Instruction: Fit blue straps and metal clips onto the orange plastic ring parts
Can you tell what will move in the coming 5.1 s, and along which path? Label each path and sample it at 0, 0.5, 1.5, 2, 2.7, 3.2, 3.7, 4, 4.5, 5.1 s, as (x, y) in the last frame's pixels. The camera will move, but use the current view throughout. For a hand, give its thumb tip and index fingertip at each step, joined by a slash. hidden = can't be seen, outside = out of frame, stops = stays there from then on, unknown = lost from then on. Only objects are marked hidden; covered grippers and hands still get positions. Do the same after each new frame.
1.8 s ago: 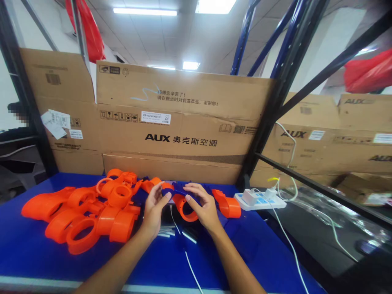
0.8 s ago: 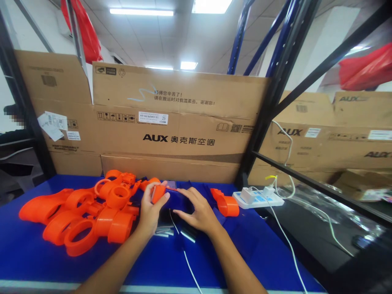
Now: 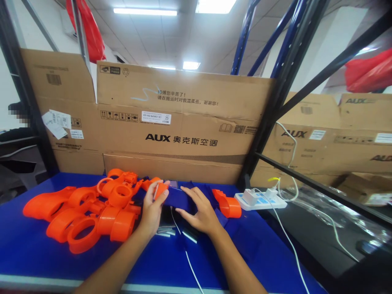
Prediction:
orange plastic ring part: (164, 191) (183, 200) (174, 196) (152, 214) (124, 228) (116, 232) (119, 231) (119, 228) (119, 223) (119, 223)
orange plastic ring part: (124, 223) (124, 223) (125, 221) (125, 220) (105, 210) (103, 206) (110, 211) (127, 223) (178, 197) (164, 202)
orange plastic ring part: (120, 194) (120, 194) (120, 194) (120, 194) (126, 187) (130, 187) stops
blue plastic strap plate: (178, 198) (187, 182) hidden hidden hidden hidden hidden hidden hidden hidden
left hand: (166, 190)/(162, 181) (189, 219)/(183, 189) (146, 234)/(150, 203) (128, 229)/(128, 207) (116, 210)/(109, 194) (113, 206)/(107, 190) (122, 215)/(116, 196) (138, 226)/(136, 207) (187, 231)/(192, 212) (165, 186)/(165, 189)
right hand: (180, 209)/(182, 187) (194, 189)/(181, 197) (184, 202)/(179, 185) (159, 222)/(157, 201) (127, 234)/(131, 213) (124, 230)/(128, 218) (119, 228)/(123, 213) (134, 222)/(134, 209) (183, 183)/(180, 184) (180, 191)/(177, 191)

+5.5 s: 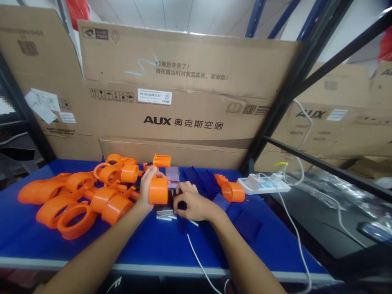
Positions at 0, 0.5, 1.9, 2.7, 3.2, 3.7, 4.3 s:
orange plastic ring part: (159, 185) hidden (166, 201) (167, 201) (173, 206) (173, 202) (172, 202)
thin metal clip: hidden (178, 189) (185, 171) (186, 172) (181, 175) (179, 170) (178, 170)
right hand: (178, 210)/(176, 210) (186, 183)/(187, 184) (191, 172)/(192, 168) (190, 174)/(189, 171) (185, 176)/(184, 175) (190, 173)/(188, 171) (188, 174)/(186, 173)

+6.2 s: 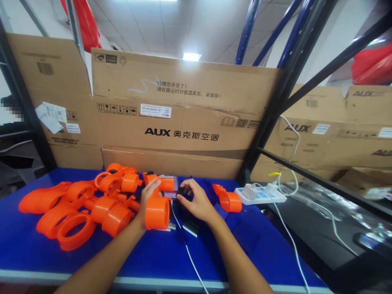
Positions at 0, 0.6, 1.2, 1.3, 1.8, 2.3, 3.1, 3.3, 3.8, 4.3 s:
orange plastic ring part: hidden (171, 214) (175, 218) (175, 218) (175, 218) (177, 220) (168, 218) (169, 221) (167, 218) (168, 218)
black roller sleeve: (183, 192) (187, 183) (185, 187) (185, 187) (181, 187) (179, 187) (175, 187) (172, 188) stops
right hand: (180, 195)/(180, 187) (183, 186)/(187, 174) (182, 187)/(189, 180) (182, 187)/(189, 180) (182, 186)/(187, 183) (181, 186)/(186, 187) (181, 189)/(178, 184) (181, 188)/(180, 182) (187, 196)/(187, 191) (188, 197)/(188, 194)

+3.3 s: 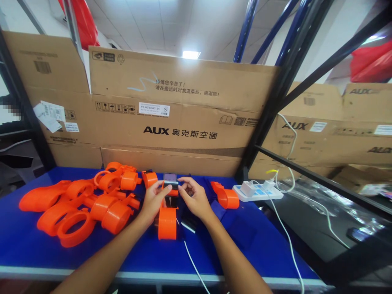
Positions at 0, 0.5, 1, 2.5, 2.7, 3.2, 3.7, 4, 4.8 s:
small blue plastic cap: hidden hidden hidden (185, 184) (182, 185) (178, 182) (177, 183) hidden hidden
right hand: (180, 186)/(179, 180) (186, 194)/(186, 189) (187, 195)/(187, 191) (184, 182)/(187, 180) (183, 183)/(184, 182) (180, 186)/(176, 177) (179, 190)/(175, 179) stops

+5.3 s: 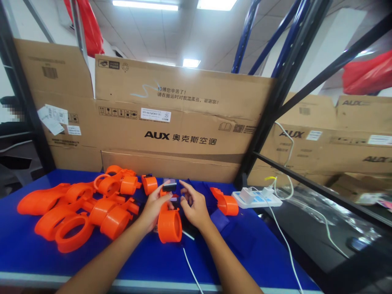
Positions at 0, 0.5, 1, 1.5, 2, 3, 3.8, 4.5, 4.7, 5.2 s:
orange plastic ring part: (170, 220) (172, 224) (172, 222) (171, 226) (169, 225) (167, 217) (169, 216) (172, 218) (174, 221) (178, 208)
blue plastic strap plate: hidden hidden hidden hidden hidden (191, 191) (190, 187) (179, 187) stops
small blue plastic cap: hidden (180, 191) (177, 193) (174, 192) (173, 193) (167, 186) (167, 186) (168, 189) (170, 191) (164, 186)
left hand: (173, 193)/(170, 182) (176, 195)/(173, 183) (178, 199)/(175, 184) (176, 197)/(173, 185) (176, 197)/(174, 187) (166, 185)/(171, 189) (165, 186)/(173, 190) (167, 189)/(170, 187) (170, 192)/(171, 188) (165, 187)/(162, 183)
right hand: (182, 196)/(180, 180) (182, 188)/(176, 182) (180, 191)/(177, 182) (178, 191)/(175, 185) (176, 193)/(174, 189) (200, 194)/(202, 194) (202, 185)/(203, 188) (187, 184)/(181, 188) (184, 186)/(175, 185) (185, 189)/(182, 182)

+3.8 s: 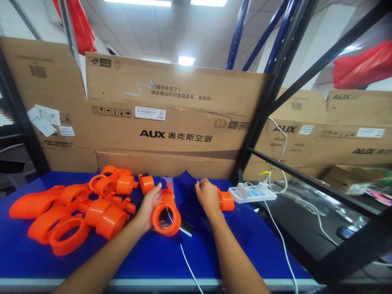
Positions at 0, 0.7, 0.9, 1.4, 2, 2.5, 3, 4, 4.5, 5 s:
orange plastic ring part: (166, 213) (168, 216) (171, 218) (175, 205) (177, 200) (175, 200) (175, 199) (161, 185) (159, 185) (182, 194)
blue plastic strap plate: (187, 185) (175, 184) (175, 185) (177, 184) (177, 184) (176, 184) (175, 184) (174, 193) (172, 193) (182, 176)
left hand: (162, 184)/(170, 188) (163, 186)/(166, 185) (166, 190)/(167, 186) (161, 185)/(158, 181) (162, 185)/(158, 179) (161, 185)/(158, 178) (161, 185)/(159, 177) (165, 188)/(157, 178) (163, 186)/(155, 178) (174, 201)/(169, 178)
right hand: (198, 182)/(200, 184) (183, 181)/(177, 185) (180, 183)/(171, 183) (181, 186)/(178, 179) (180, 187)/(177, 181) (178, 187)/(176, 181) (178, 187)/(176, 180) (171, 203)/(173, 182) (171, 203)/(173, 181) (188, 177)/(180, 184)

